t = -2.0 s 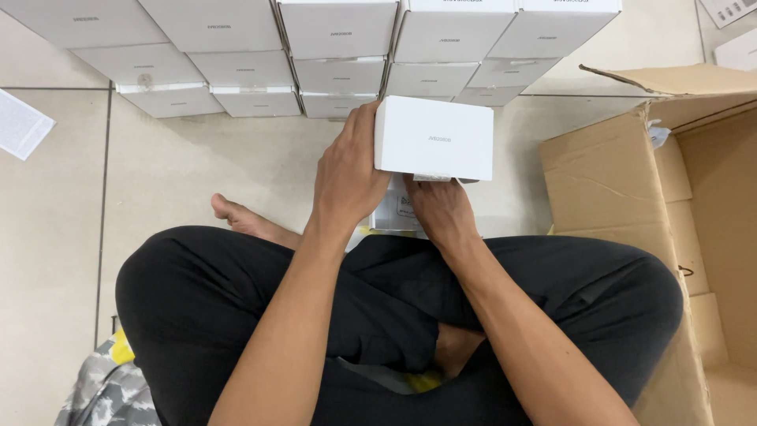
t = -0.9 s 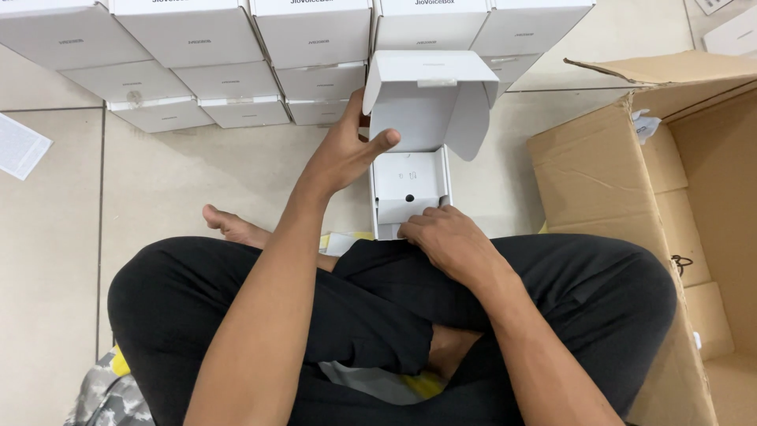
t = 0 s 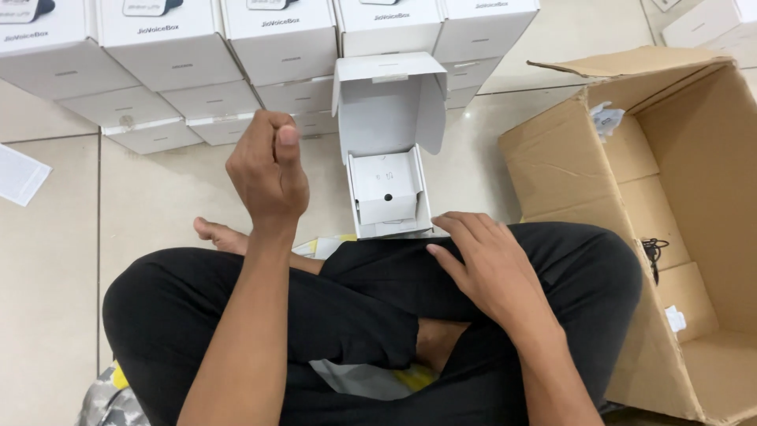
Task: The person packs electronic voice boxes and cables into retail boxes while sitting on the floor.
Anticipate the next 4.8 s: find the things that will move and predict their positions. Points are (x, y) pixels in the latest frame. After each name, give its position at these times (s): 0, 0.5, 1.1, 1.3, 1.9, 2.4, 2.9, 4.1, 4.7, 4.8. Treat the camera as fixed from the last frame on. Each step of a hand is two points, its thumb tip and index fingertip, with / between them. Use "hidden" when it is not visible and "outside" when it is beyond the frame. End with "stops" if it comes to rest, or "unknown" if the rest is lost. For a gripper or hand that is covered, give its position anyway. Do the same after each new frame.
white QR code card: hidden hidden outside outside outside outside (656, 402) (364, 155) (357, 152) (354, 156)
left hand: (283, 125)/(288, 137) (659, 349)/(627, 345) outside outside outside outside (527, 342)/(531, 331) (381, 221)/(376, 184) (390, 218)/(371, 185) (384, 194)/(366, 186)
right hand: (434, 251)/(438, 219) (727, 396)/outside outside outside outside outside outside/(655, 411) (412, 185)/(412, 175) (404, 194)/(410, 175) (419, 180)/(432, 167)

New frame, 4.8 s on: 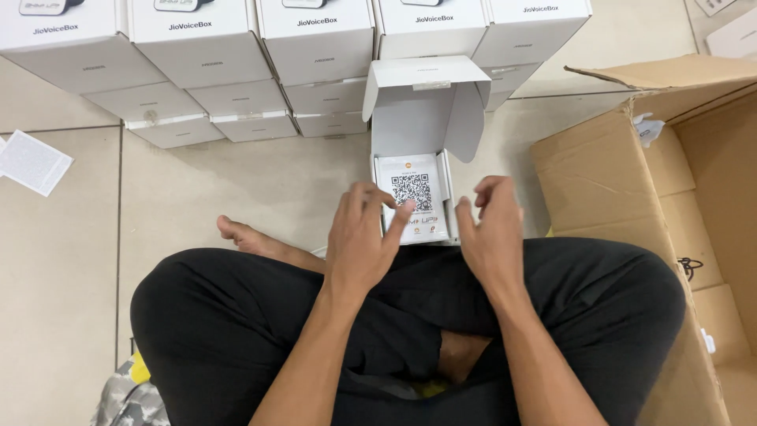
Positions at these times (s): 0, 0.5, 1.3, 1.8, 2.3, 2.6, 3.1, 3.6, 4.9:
white JioVoiceBox retail box: (416, 151) (420, 149) (427, 176) (426, 177) (425, 176) (424, 177) (423, 183) (411, 186) (415, 167)
left hand: (421, 216)/(399, 203) (360, 172)/(362, 145) (404, 176)/(363, 145) (402, 170)/(369, 119) (395, 166)/(378, 135) (395, 168)/(376, 136) (388, 190)/(367, 163) (383, 219)/(357, 228) (388, 212)/(367, 204)
right hand: (458, 200)/(472, 186) (500, 165)/(487, 141) (489, 160)/(477, 153) (474, 169)/(489, 145) (470, 166)/(472, 139) (468, 166)/(475, 138) (461, 172)/(469, 167) (430, 203)/(458, 203) (446, 182)/(451, 193)

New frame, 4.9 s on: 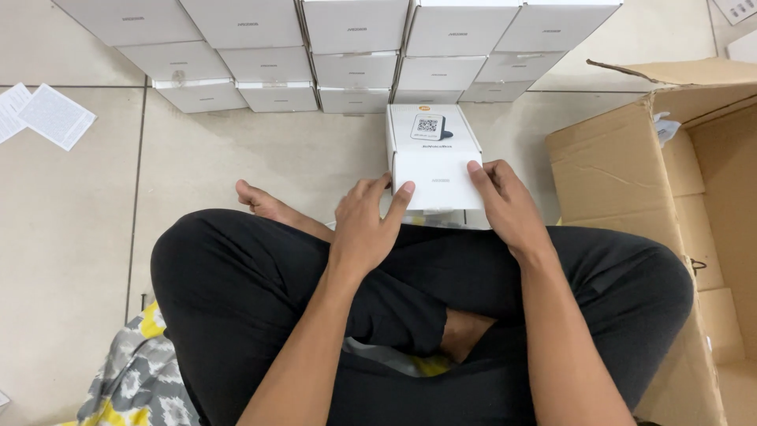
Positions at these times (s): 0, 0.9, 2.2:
white JioVoiceBox retail box: (433, 157) (417, 167) (327, 24)
left hand: (411, 191)/(388, 184) (389, 188)/(375, 195) (240, 92)/(252, 57)
right hand: (470, 168)/(472, 181) (466, 176)/(459, 176) (408, 194)/(405, 189)

